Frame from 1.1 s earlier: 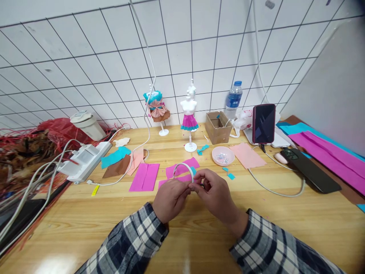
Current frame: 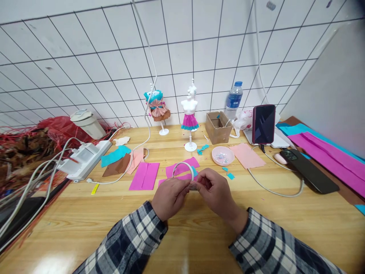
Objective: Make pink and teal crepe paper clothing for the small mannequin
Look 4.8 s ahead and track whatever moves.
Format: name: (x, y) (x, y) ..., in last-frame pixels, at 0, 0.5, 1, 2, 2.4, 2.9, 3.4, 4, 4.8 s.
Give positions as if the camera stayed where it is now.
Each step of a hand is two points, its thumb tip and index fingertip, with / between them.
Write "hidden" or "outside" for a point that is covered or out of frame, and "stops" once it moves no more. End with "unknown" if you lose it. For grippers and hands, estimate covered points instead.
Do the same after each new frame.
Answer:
thin white tape roll: (183, 173) (181, 172) (138, 155) (143, 172) stops
small teal crepe paper piece: (194, 172) (194, 172) (194, 172) (193, 170) (200, 174) (203, 206) stops
short white tape strip: hidden hidden hidden hidden hidden (207, 176) (208, 198) (204, 211) (204, 210)
left hand: (188, 188)/(192, 188) (185, 186)/(189, 182) (141, 162)/(145, 161) (176, 202)/(181, 190) (175, 199)/(180, 190) (196, 233)/(202, 215) (197, 237)/(203, 216) (197, 243)/(202, 224) (198, 243)/(203, 212)
right hand: (192, 183)/(197, 185) (195, 180)/(194, 182) (205, 178)/(202, 169) (196, 175)/(190, 159) (204, 174)/(205, 155) (211, 200)/(207, 181) (211, 196)/(215, 200) (209, 206)/(209, 211) (209, 204)/(209, 209)

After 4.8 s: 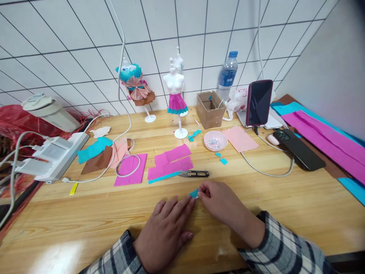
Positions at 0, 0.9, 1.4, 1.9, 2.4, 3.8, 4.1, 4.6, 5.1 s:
small teal crepe paper piece: (194, 194) (196, 191) (194, 193) (194, 193) (194, 191) (193, 189) stops
short white tape strip: (197, 198) (197, 210) (196, 204) (195, 198) (196, 195) (195, 193) (195, 193) stops
left hand: (191, 231)/(195, 201) (184, 224)/(194, 198) (186, 221)/(191, 192) (185, 220)/(193, 193) (186, 222)/(195, 195) stops
right hand: (201, 192)/(201, 197) (203, 206)/(202, 209) (200, 192)/(199, 196) (199, 192)/(199, 197) (200, 190)/(199, 195) (199, 187)/(201, 189) (195, 187)/(197, 189) (194, 186)/(197, 188) (198, 179)/(203, 181)

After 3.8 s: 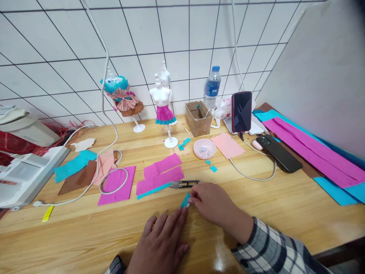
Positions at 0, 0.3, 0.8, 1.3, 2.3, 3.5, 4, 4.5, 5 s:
small teal crepe paper piece: (185, 201) (184, 200) (183, 198) (184, 200) (183, 193) (184, 188) (183, 189) (179, 186) (176, 193)
short white tape strip: (188, 205) (187, 205) (186, 204) (185, 203) hidden (184, 192) (183, 194) (181, 188) hidden
left hand: (184, 238)/(187, 211) (184, 239)/(186, 212) (181, 237)/(186, 211) (181, 239)/(187, 210) (186, 196)/(187, 200) (181, 197)/(183, 204) (181, 196)/(181, 201) (179, 193)/(179, 200) (179, 197)/(180, 200)
right hand: (191, 199)/(193, 200) (187, 199)/(189, 200) (186, 198)/(189, 199) (190, 190)/(194, 192) (187, 189)/(184, 178) (188, 186)/(191, 189) (185, 188)/(190, 190) (185, 196)/(180, 195) (185, 197)/(181, 196)

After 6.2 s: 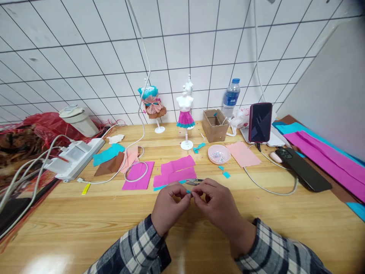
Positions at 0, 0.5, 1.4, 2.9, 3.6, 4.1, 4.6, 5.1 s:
small teal crepe paper piece: (189, 192) (187, 188) (186, 186) (188, 192) (180, 194) (180, 194) (181, 195) (185, 204)
left hand: (188, 195)/(185, 202) (191, 191)/(191, 196) (189, 191)/(190, 195) (189, 197)/(191, 199) (176, 201)/(178, 205) (176, 201)/(178, 203) (177, 203)/(180, 206) (182, 212)/(185, 214)
right hand: (195, 194)/(192, 196) (195, 193)/(190, 192) (195, 193)/(188, 189) (197, 188)/(198, 191) (208, 170)/(212, 172) (219, 118)/(213, 115) (196, 209)/(189, 205) (197, 206)/(191, 207)

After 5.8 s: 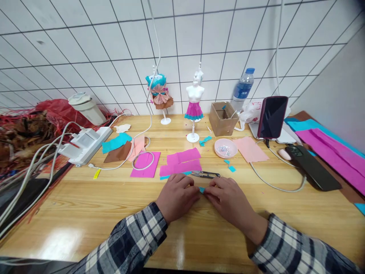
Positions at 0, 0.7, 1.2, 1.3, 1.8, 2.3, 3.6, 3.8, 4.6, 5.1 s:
left hand: (198, 196)/(198, 194) (201, 190)/(202, 192) (200, 190)/(201, 191) (201, 191)/(202, 190) (201, 188)/(201, 189) (201, 188)/(200, 188) (211, 222)/(208, 193) (211, 222)/(208, 192) (212, 222)/(210, 194) (211, 221)/(210, 194)
right hand: (207, 193)/(205, 195) (209, 192)/(206, 194) (208, 192)/(206, 192) (208, 192)/(206, 191) (209, 190)/(207, 192) (207, 187)/(208, 189) (211, 188)/(209, 188) (212, 191)/(212, 190) (217, 195)/(211, 190) (223, 201)/(216, 200)

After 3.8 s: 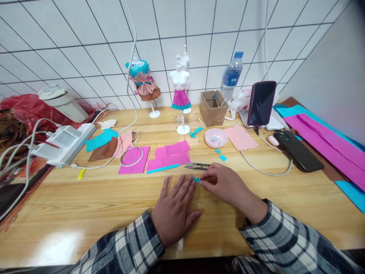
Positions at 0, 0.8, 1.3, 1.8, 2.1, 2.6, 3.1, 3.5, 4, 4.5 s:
small teal crepe paper piece: (197, 180) (198, 181) (198, 181) (189, 184) (190, 182) (183, 190) (184, 184) (205, 178) hidden hidden
black thread snips: (198, 166) (198, 166) (198, 166) (198, 166) (198, 166) (198, 166) (198, 166) (200, 167) (222, 167) (222, 167)
left hand: (201, 211)/(198, 183) (203, 211)/(201, 184) (202, 211)/(201, 185) (188, 190)/(191, 182) (187, 185)/(184, 169) (189, 192)/(186, 200) (191, 195)/(191, 199) (177, 185)/(175, 164) (178, 193)/(179, 173) (180, 193)/(177, 170)
right hand: (202, 181)/(202, 181) (207, 185)/(201, 181) (214, 190)/(207, 190) (200, 181)/(196, 180) (198, 182)/(196, 183) (186, 186)/(182, 180) (185, 189)/(181, 185) (213, 176)/(208, 178) (185, 165)/(187, 171) (181, 163)/(184, 170)

